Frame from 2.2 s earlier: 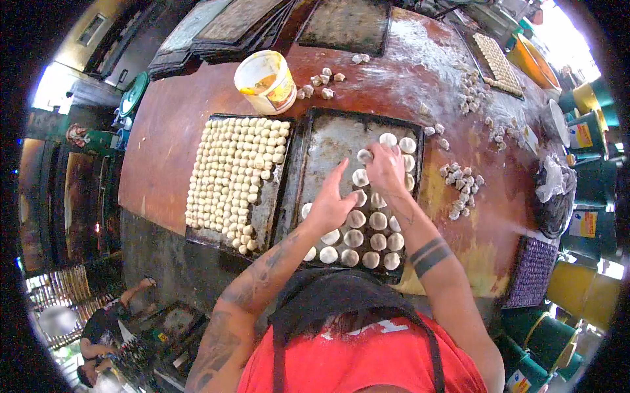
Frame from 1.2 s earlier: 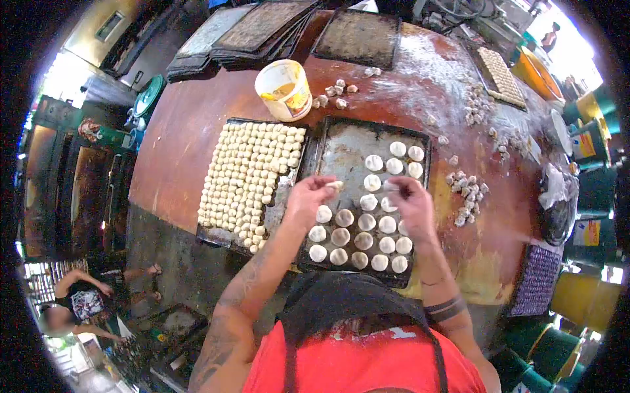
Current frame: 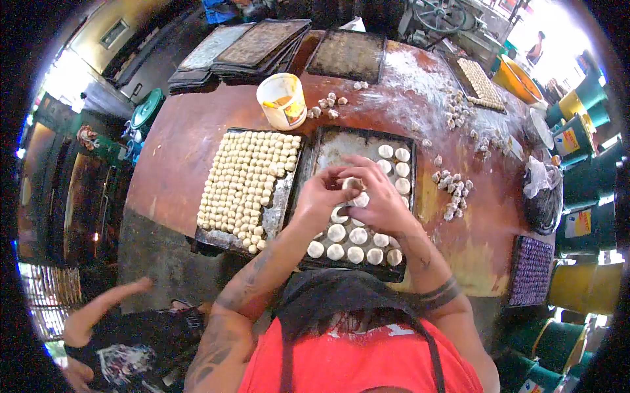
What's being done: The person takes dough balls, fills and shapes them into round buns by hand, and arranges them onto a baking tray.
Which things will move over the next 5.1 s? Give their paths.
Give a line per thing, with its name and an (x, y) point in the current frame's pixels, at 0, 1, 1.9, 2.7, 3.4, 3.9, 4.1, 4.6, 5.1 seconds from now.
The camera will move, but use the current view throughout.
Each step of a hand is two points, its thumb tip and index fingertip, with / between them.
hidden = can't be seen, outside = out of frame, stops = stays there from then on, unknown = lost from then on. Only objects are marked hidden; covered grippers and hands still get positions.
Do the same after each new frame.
pale dough ball: (352, 185) (367, 148) stops
pale dough ball: hidden hidden (327, 176) (367, 180) (369, 194) (341, 196) stops
floured brown filling lump: hidden hidden hidden hidden hidden hidden hidden (432, 178) (343, 193)
left hand: (355, 189)/(351, 176) (351, 196)/(345, 179) (325, 175)/(321, 167) (353, 186)/(352, 179) (362, 200)/(364, 196) (319, 206)/(306, 184) (330, 220)/(329, 205) (267, 201)/(268, 195) (340, 192)/(340, 184)
right hand: (347, 202)/(346, 177) (370, 150)/(373, 135) (360, 183)/(362, 169) (375, 181)/(375, 172) (345, 203)/(350, 188) (345, 196)/(347, 187) (340, 216)/(336, 201) (432, 180)/(435, 169) (344, 200)/(340, 188)

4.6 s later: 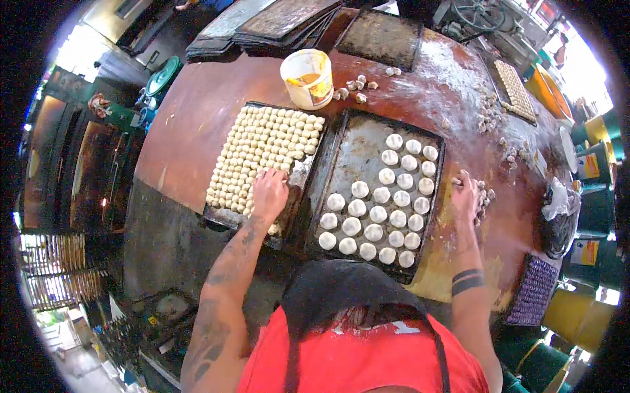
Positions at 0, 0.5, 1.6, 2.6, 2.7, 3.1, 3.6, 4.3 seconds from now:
pale dough ball: hidden (363, 183) (381, 202) (336, 185) stops
pale dough ball: hidden hidden hidden (282, 175) (283, 174) (358, 183) (376, 185) (379, 196)
floured brown filling lump: (457, 182) (367, 191) hidden hidden hidden hidden hidden hidden
floured brown filling lump: hidden hidden hidden hidden hidden (422, 166) (373, 193) hidden
left hand: (282, 184)/(283, 178) (363, 188)/(364, 178) (375, 203)/(383, 193) (281, 179)/(283, 173) (280, 178)/(283, 172) (356, 185)/(355, 177) (373, 189)/(372, 177) (384, 203)/(387, 188)
right hand: (456, 185)/(461, 174) (366, 199)/(364, 185) (361, 212)/(369, 197) (382, 163)/(378, 148) (437, 150)/(438, 139) (412, 176)/(421, 162) (377, 201)/(382, 186) (364, 208)/(370, 188)

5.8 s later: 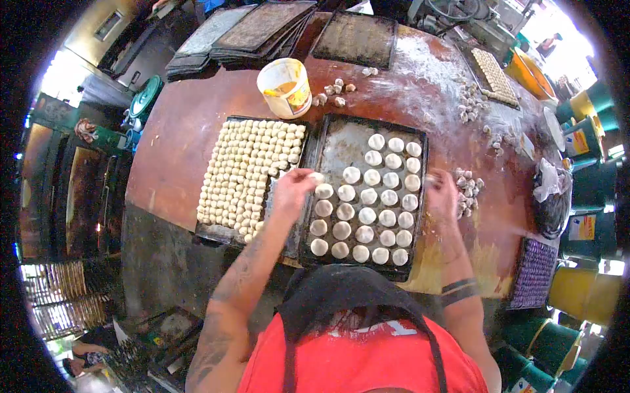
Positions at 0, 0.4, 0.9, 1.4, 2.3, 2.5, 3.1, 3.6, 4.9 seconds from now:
pale dough ball: (316, 178) (350, 196) (366, 189) (359, 203) (328, 173) stops
pale dough ball: hidden hidden hidden hidden hidden hidden (356, 202) (375, 201) (356, 156)
floured brown filling lump: (431, 179) (355, 204) hidden hidden hidden hidden hidden hidden hidden
left hand: (314, 178)/(313, 172) (351, 200)/(352, 186) (357, 209)/(359, 194) (358, 203)/(363, 195) (270, 179)/(271, 171) (272, 171)/(273, 165) (355, 205)/(357, 195) (364, 204)/(368, 190) (332, 171)/(322, 150)
right hand: (427, 183)/(433, 173) (357, 210)/(357, 196) (370, 200)/(373, 189) (344, 218)/(346, 198) (315, 204)/(319, 178) (355, 174)/(358, 163) (363, 215)/(365, 198) (373, 205)/(374, 190) (360, 158)/(363, 145)

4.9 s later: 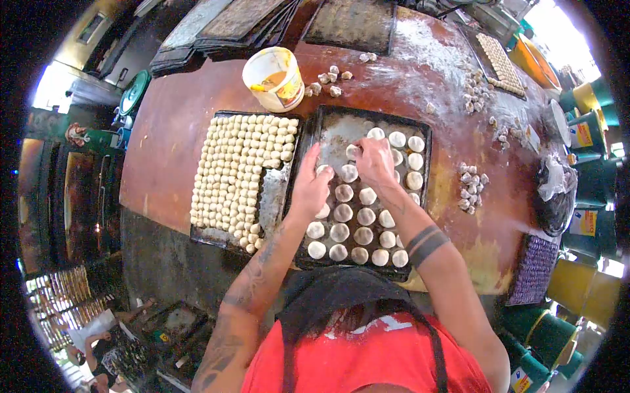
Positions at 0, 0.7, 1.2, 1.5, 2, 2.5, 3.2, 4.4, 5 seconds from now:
pale dough ball: hidden (276, 171) (348, 197) (357, 201) (361, 194) (370, 204) (326, 150) stops
left hand: (328, 171)/(317, 148) (275, 173)/(277, 167) (350, 201)/(351, 186) (353, 216)/(351, 198) (351, 207)/(350, 190) (358, 217)/(360, 207) (266, 169)/(266, 165) (362, 211)/(363, 195) (372, 214)/(374, 194)
right hand: (358, 154)/(361, 140) (461, 177)/(465, 170) (358, 214)/(357, 203) (359, 223)/(360, 206) (364, 216)/(368, 199) (349, 210)/(357, 202) (311, 185)/(322, 150) (372, 213)/(369, 201) (355, 222)/(359, 198)

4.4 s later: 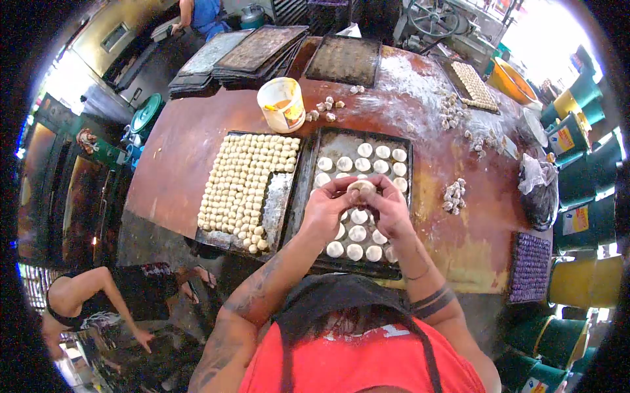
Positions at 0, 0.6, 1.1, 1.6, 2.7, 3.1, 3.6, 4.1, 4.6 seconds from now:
pale dough ball: (361, 189) (359, 186) (352, 163) (348, 147) (348, 147) (348, 147) (348, 147) (348, 147) hidden
pale dough ball: hidden hidden hidden hidden (342, 207) (368, 188) (358, 189) (340, 176) (327, 144)
left hand: (354, 189)/(354, 179) (362, 186)/(363, 175) (348, 181)/(342, 164) (328, 195)/(327, 183) (343, 205)/(343, 197) (355, 192)/(354, 187) (367, 194)/(364, 183) (339, 184)/(332, 173) (291, 224)/(288, 217)
right hand: (362, 190)/(360, 184) (349, 195)/(350, 171) (351, 167)/(359, 159) (337, 166)/(345, 152) (349, 210)/(349, 198) (363, 194)/(364, 187) (346, 204)/(350, 184) (341, 175)/(343, 172) (316, 162)/(326, 141)

